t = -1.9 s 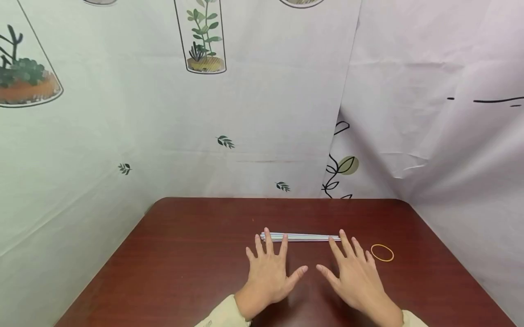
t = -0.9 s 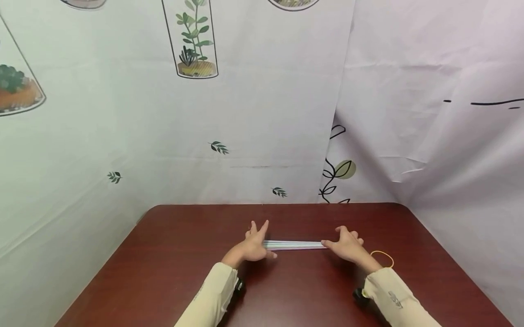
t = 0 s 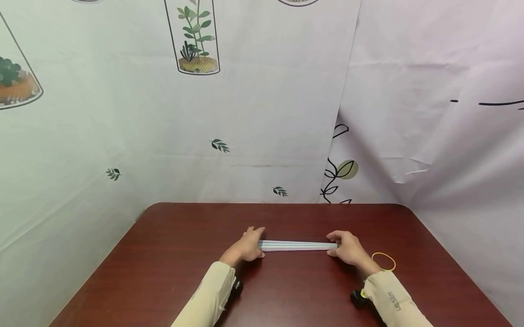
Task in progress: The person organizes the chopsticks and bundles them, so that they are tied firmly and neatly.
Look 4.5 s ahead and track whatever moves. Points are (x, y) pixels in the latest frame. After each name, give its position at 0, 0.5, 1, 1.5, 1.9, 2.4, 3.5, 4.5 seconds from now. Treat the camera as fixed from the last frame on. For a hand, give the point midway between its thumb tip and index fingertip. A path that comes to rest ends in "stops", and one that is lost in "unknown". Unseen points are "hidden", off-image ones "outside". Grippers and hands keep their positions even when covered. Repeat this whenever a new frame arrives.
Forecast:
bundle of pale chopsticks: (299, 245) (299, 248) (299, 249) (301, 249) (302, 249) (303, 244) (308, 229) (303, 223)
left hand: (261, 245) (262, 253) (261, 258) (261, 256) (261, 257) (264, 249) (272, 234) (267, 224)
right hand: (326, 249) (327, 252) (327, 253) (328, 255) (329, 256) (332, 251) (333, 233) (330, 229)

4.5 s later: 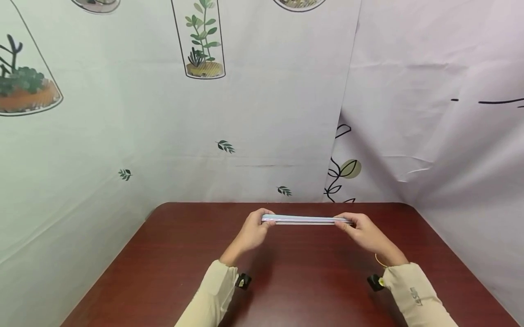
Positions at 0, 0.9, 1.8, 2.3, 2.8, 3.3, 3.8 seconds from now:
bundle of pale chopsticks: (306, 220) (307, 218) (308, 221) (312, 211) stops
left hand: (271, 222) (274, 221) (279, 223) (289, 211) (293, 210) (284, 214) (292, 216)
right hand: (332, 226) (322, 216) (329, 222) (330, 213) (328, 212) stops

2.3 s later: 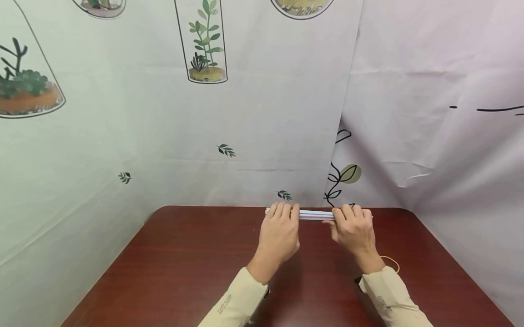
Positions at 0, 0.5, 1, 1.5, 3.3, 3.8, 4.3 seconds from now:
yellow rubber band: (389, 264) (389, 264) (389, 264) (389, 264) (382, 262) (364, 249) (368, 221)
right hand: (331, 217) (329, 216) (328, 217) (326, 216) (383, 272) (370, 243) (366, 218)

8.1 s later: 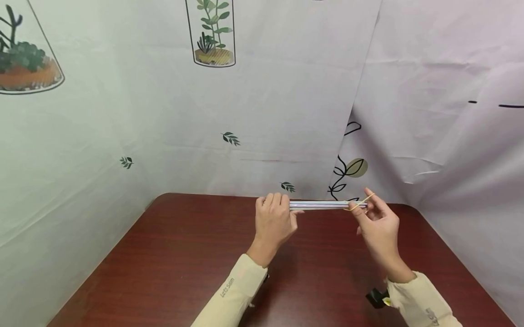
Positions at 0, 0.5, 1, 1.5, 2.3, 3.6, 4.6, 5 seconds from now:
yellow rubber band: (357, 203) (357, 203) (351, 203) (352, 204) (345, 209) (347, 220) (355, 210) (357, 207)
right hand: (357, 196) (353, 197) (341, 199) (341, 203) (343, 212) (337, 225) (351, 204) (353, 200)

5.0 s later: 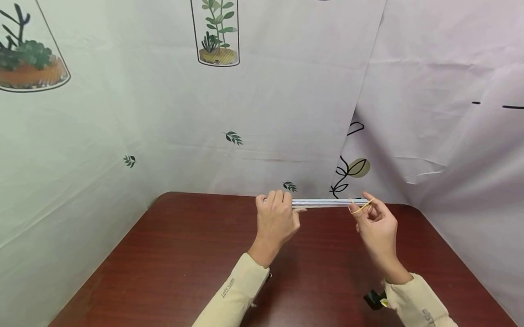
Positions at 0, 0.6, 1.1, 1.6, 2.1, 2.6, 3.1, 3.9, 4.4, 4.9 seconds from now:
bundle of pale chopsticks: (314, 203) (316, 203) (317, 204) (322, 206) (316, 201) (315, 198) (316, 199) (325, 207) stops
yellow rubber band: (360, 207) (362, 205) (359, 205) (355, 207) (352, 201) (350, 199) (347, 199) (350, 206) (344, 207) (342, 209)
left hand: (292, 206) (293, 206) (293, 206) (298, 207) (294, 203) (292, 202) (293, 204) (302, 208) stops
right hand: (356, 199) (355, 200) (351, 204) (354, 207) (357, 197) (354, 197) (347, 199) (346, 199) (340, 202) (336, 203)

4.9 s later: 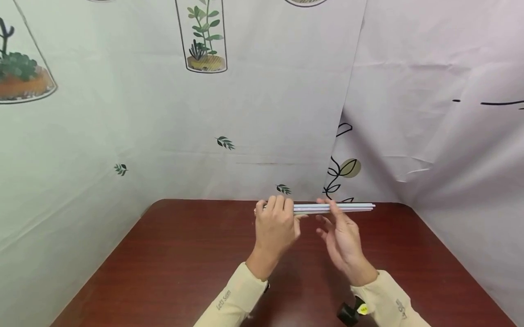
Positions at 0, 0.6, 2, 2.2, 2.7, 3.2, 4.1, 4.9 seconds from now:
bundle of pale chopsticks: (316, 208) (327, 217) (312, 205) (312, 206) (313, 206) (314, 207) (314, 207) (319, 220)
yellow rubber band: (330, 208) (328, 216) (312, 205) (312, 206) (314, 206) (314, 207) (314, 207) (320, 220)
left hand: (292, 211) (295, 216) (291, 209) (292, 208) (292, 209) (292, 209) (289, 206) (287, 221)
right hand: (324, 203) (314, 208) (347, 187) (327, 201) (327, 204) (328, 206) (330, 208) (343, 227)

